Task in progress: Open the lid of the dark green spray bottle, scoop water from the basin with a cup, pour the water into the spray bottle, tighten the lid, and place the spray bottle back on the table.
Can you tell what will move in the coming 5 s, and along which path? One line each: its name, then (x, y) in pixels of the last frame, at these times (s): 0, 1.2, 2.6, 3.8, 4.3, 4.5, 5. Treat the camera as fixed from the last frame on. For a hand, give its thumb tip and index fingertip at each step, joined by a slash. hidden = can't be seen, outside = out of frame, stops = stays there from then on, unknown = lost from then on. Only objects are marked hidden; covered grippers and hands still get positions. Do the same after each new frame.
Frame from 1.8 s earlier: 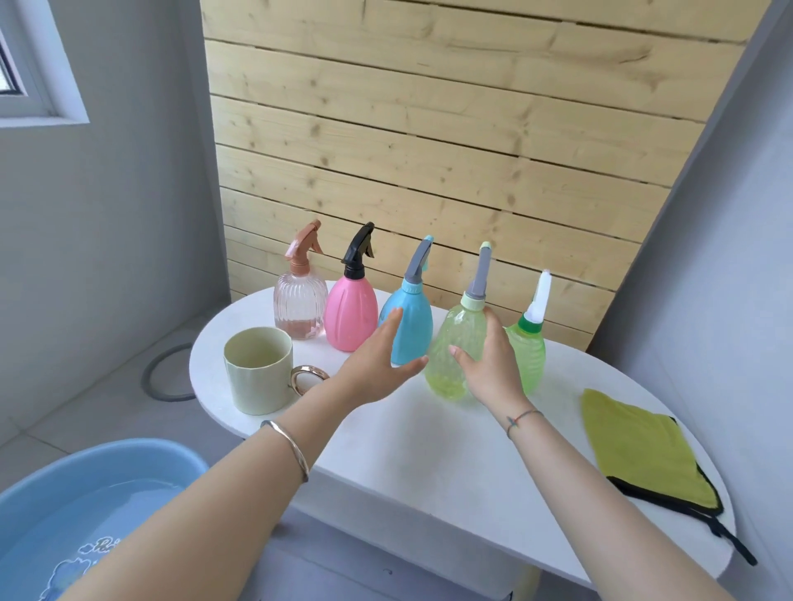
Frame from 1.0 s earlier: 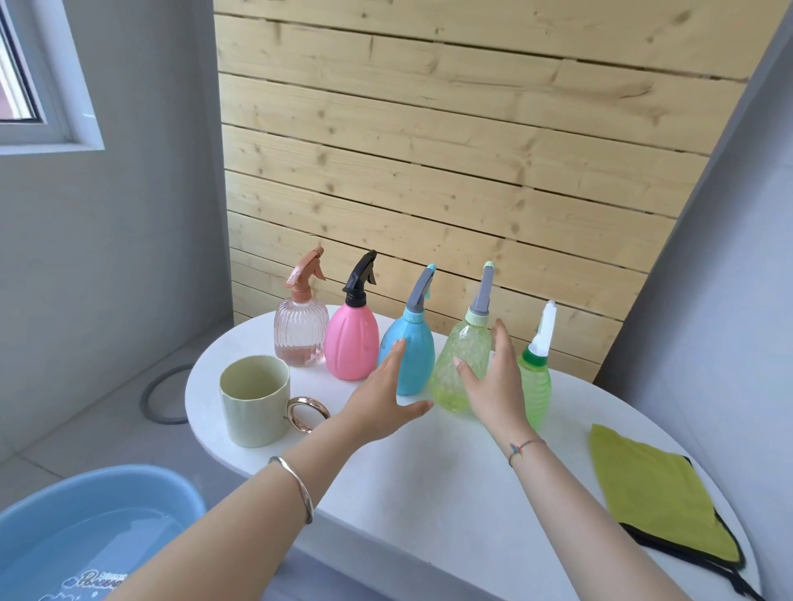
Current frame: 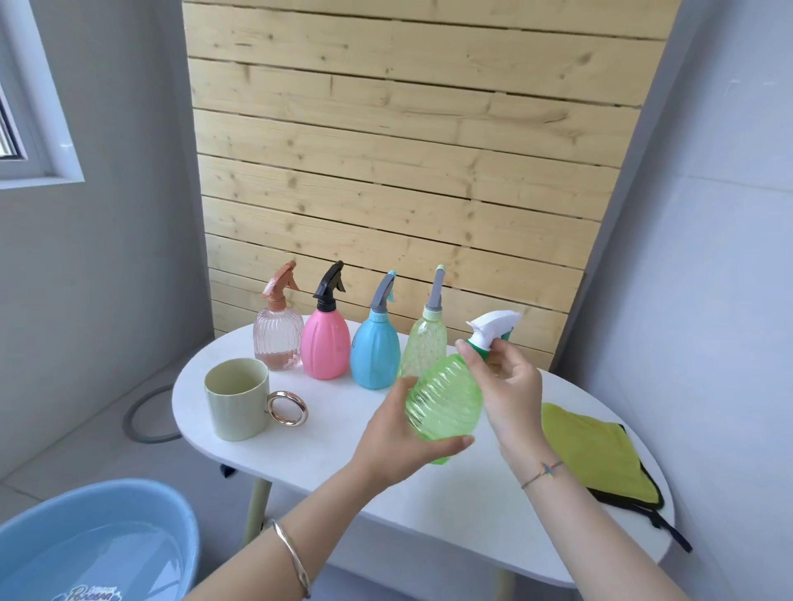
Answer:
dark green ribbed bottle: (444, 399) (403, 392) (393, 401) (334, 392) (254, 362) (166, 386) outside
white spray head with green collar: (491, 328) (465, 305) (459, 306) (411, 425) (419, 425) stops
cream mug with copper ring handle: (238, 398) (238, 398) (238, 398) (238, 398) (238, 398) (250, 398) (112, 415)
left hand: (472, 441)/(430, 384) (380, 370)/(401, 377) (386, 413)/(401, 390) (333, 402)/(350, 391) (268, 370)/(284, 353) (179, 395)/(201, 370) outside
right hand: (461, 343)/(465, 346) (435, 325)/(435, 314) (436, 316)/(426, 312) (408, 441)/(418, 437) (326, 384)/(334, 384) (305, 383)/(301, 397) (187, 387)/(190, 414)

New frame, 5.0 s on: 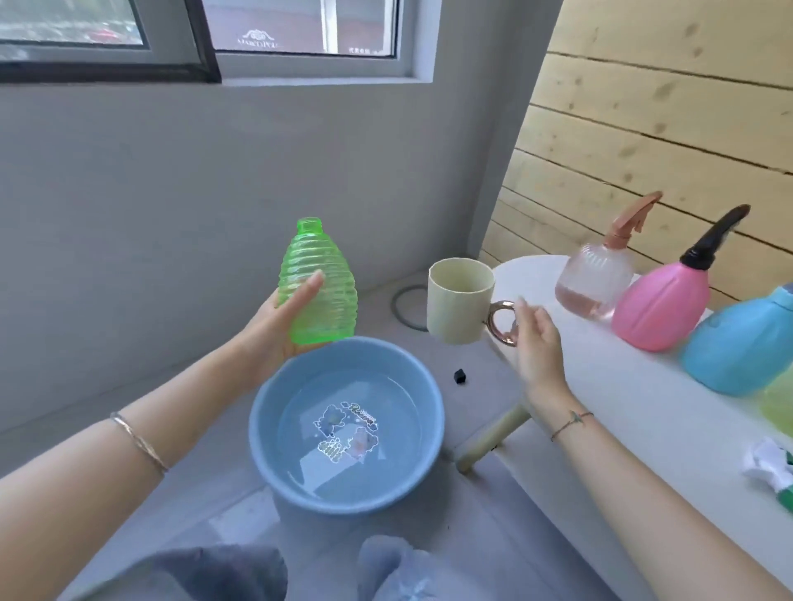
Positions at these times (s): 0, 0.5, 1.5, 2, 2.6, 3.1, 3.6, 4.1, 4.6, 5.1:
dark green ribbed bottle: (317, 285) (274, 368) (294, 402) (303, 412) (316, 418) (318, 420) (319, 419) (320, 419) (315, 417) (312, 419)
cream mug with copper ring handle: (460, 300) (326, 372) (320, 383) (282, 347) (286, 350) (287, 350) (291, 352) (296, 352) (285, 349) (326, 388)
left hand: (331, 278)/(337, 278) (282, 356)/(280, 359) (307, 400)/(297, 389) (322, 424)/(310, 395) (331, 435)/(321, 403) (331, 437)/(322, 405) (334, 436)/(324, 404) (334, 435)/(324, 404) (332, 431)/(320, 403) (329, 431)/(312, 404)
right hand: (519, 300)/(519, 327) (368, 368)/(376, 380) (367, 397)/(380, 408) (358, 360)/(389, 370) (358, 364)/(377, 369) (352, 362)/(371, 365) (347, 364)/(362, 367) (339, 368)/(353, 373) (352, 362)/(369, 369) (372, 415)/(381, 409)

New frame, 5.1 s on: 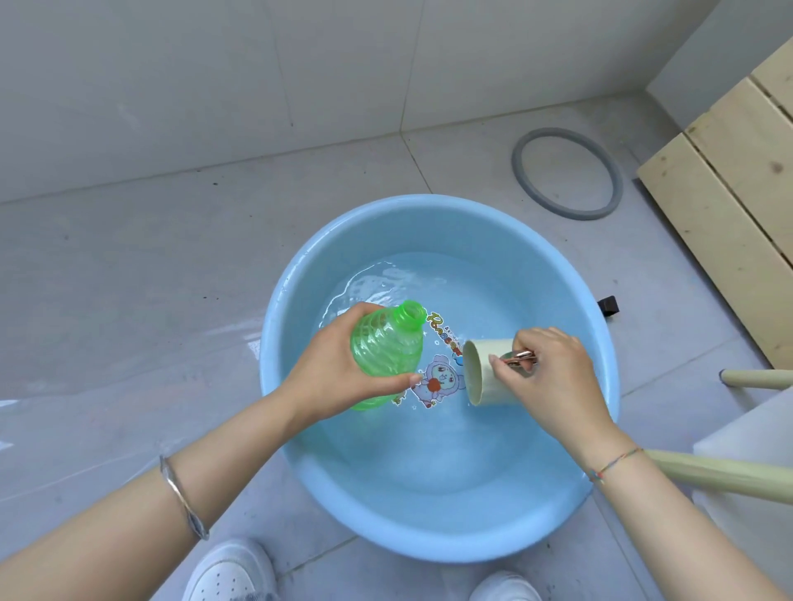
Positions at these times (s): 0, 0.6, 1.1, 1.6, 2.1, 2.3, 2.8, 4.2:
dark green ribbed bottle: (387, 347) (384, 346) (396, 351) (398, 352) (399, 354) (401, 354) (402, 356) (391, 351)
cream mug with copper ring handle: (493, 372) (484, 363) (498, 313) (505, 311) (512, 304) (514, 302) (508, 294) (477, 381)
left hand: (417, 381)/(390, 317) (415, 378)/(391, 317) (426, 392)/(405, 321) (427, 392)/(407, 323) (428, 394)/(406, 325) (428, 392)/(408, 323) (430, 397)/(410, 326) (423, 386)/(397, 320)
right hand: (491, 362)/(525, 370) (512, 341)/(558, 371) (558, 297)/(594, 336) (553, 299)/(614, 344) (549, 293)/(610, 336) (542, 291)/(604, 335) (525, 295)/(574, 335) (478, 376)/(501, 381)

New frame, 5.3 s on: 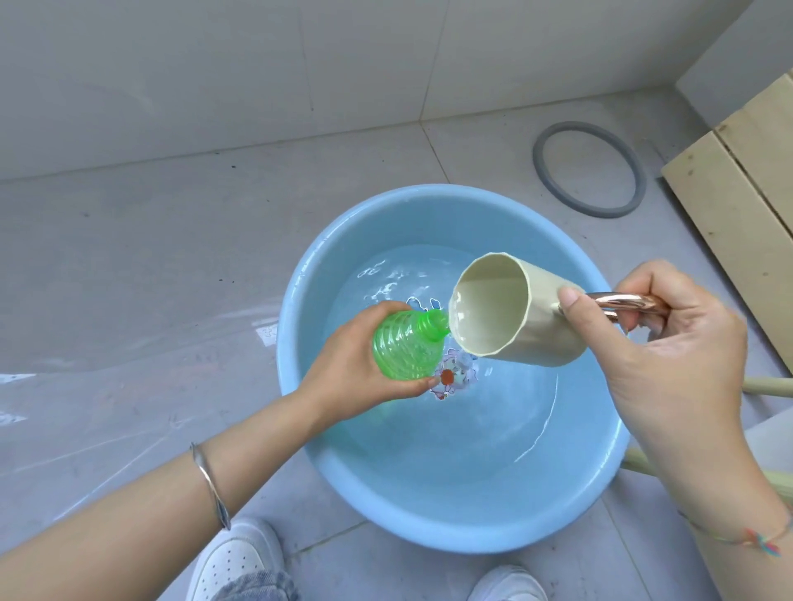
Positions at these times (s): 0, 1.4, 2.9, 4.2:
cream mug with copper ring handle: (517, 310) (518, 282) (495, 366) (514, 294)
right hand: (565, 292)/(613, 328) (533, 280)/(581, 321) (515, 347)/(553, 369) (543, 287)/(592, 328)

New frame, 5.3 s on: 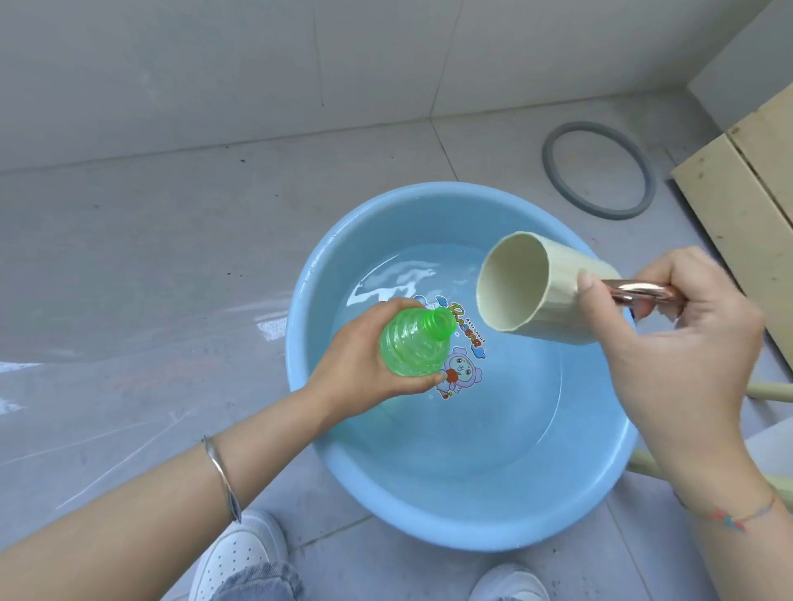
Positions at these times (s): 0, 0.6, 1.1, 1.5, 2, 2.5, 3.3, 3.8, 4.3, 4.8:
dark green ribbed bottle: (415, 342) (416, 342) (415, 343) (415, 343) (415, 343) (416, 343) (437, 309) hidden hidden hidden
cream mug with copper ring handle: hidden (519, 373) (534, 334) hidden hidden hidden hidden hidden hidden hidden
left hand: (444, 380)/(425, 314) (444, 381)/(427, 314) (443, 381)/(427, 315) (444, 381)/(426, 313) (443, 382)/(426, 314) (444, 382)/(430, 316) (478, 356)/(456, 267) unknown
right hand: (588, 278)/(634, 320) (516, 369)/(542, 373) (565, 315)/(599, 347) (563, 291)/(612, 334) (551, 288)/(595, 328) (539, 289)/(584, 327) (791, 293)/outside unknown

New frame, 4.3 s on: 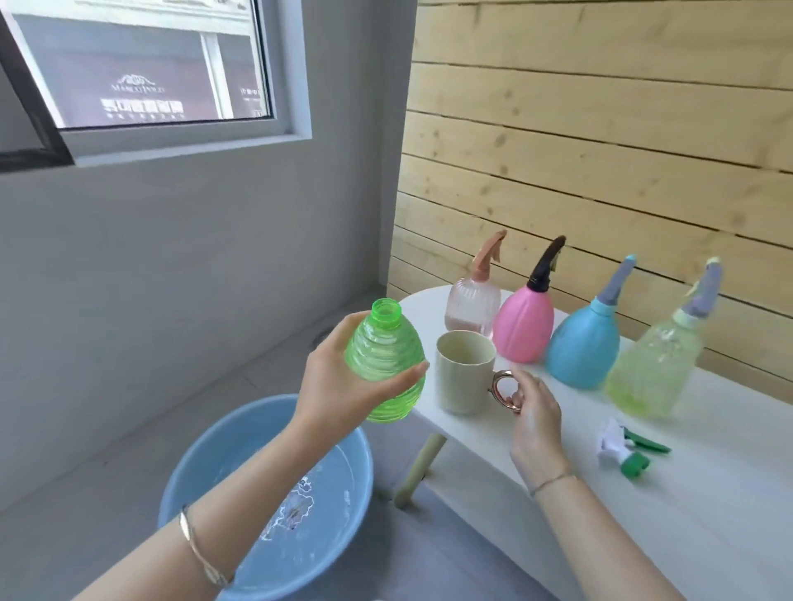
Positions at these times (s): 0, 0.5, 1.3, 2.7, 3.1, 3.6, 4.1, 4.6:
dark green ribbed bottle: (385, 362) (480, 387) (625, 461) stops
white spray head with green collar: (622, 449) (622, 449) (709, 368) (668, 381) (661, 385) (675, 391) stops
cream mug with copper ring handle: (465, 372) (527, 407) stops
left hand: (427, 373)/(393, 326) (518, 403)/(487, 349) (679, 491)/(621, 418) (642, 521)/(618, 426) (644, 520)/(616, 424) (640, 516)/(610, 424) stops
right hand: (513, 367)/(522, 388) (540, 389)/(541, 386) (713, 394)/(719, 378) (666, 425)/(655, 396) (648, 432)/(653, 419) (637, 423)/(653, 405) (634, 422)/(660, 405) (649, 424)/(653, 401)

